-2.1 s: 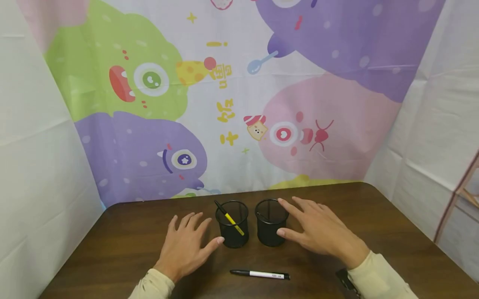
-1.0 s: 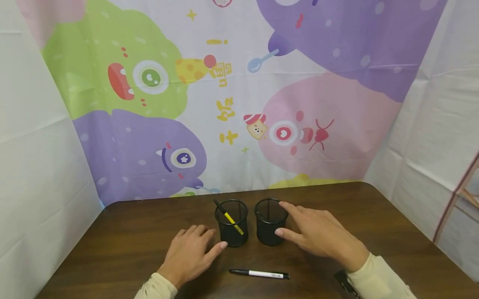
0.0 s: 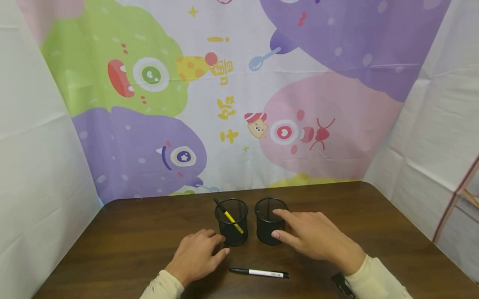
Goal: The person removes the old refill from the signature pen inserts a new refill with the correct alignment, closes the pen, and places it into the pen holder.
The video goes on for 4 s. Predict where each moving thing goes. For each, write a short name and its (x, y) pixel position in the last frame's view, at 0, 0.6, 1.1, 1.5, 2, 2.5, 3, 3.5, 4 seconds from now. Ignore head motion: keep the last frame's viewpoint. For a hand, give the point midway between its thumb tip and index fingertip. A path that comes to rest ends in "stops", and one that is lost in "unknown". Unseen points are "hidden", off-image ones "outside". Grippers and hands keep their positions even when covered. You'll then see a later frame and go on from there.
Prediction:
left hand: (226, 240) (231, 240) (236, 242) (238, 243) (239, 240) (242, 240) (243, 243) stops
right hand: (270, 219) (269, 226) (264, 235) (260, 241) (257, 249) (262, 260) (260, 266) (263, 268) (265, 268)

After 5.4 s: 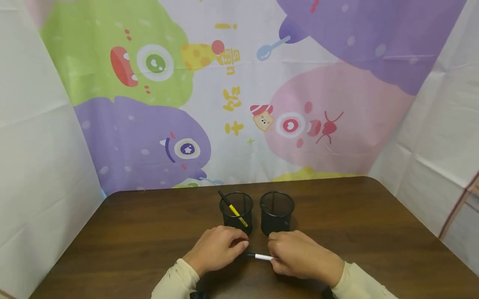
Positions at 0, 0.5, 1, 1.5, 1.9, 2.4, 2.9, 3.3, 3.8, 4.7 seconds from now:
white pen barrel with black end: (267, 258) (268, 253) (269, 250) (269, 246) (267, 243) (266, 243) (267, 243) (267, 243) (267, 241) (267, 238)
black pen grip with refill: (249, 255) (250, 249) (247, 247) (247, 246) (246, 244) (246, 242) (247, 243) (247, 243) (246, 242) (243, 238)
right hand: (273, 255) (273, 251) (272, 247) (272, 243) (269, 243) (269, 242) (269, 243) (269, 242) (268, 240) (265, 238)

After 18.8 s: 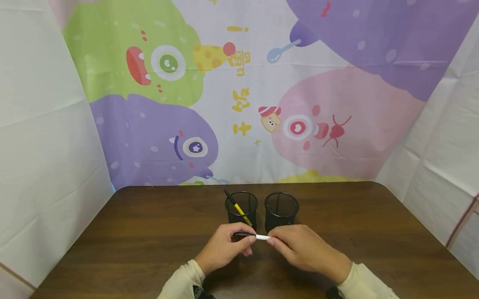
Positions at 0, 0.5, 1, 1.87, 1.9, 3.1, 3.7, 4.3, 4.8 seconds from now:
white pen barrel with black end: (266, 238) (269, 238) (270, 238) (273, 237) (273, 237) (276, 234) (279, 233) stops
black pen grip with refill: (245, 234) (244, 235) (245, 235) (242, 232) (242, 232) (238, 229) stops
left hand: (253, 233) (253, 234) (253, 233) (250, 231) (250, 231) (245, 226) (243, 226) stops
right hand: (264, 237) (264, 238) (264, 237) (266, 236) (266, 236) (270, 232) (273, 233) (277, 234) (279, 235)

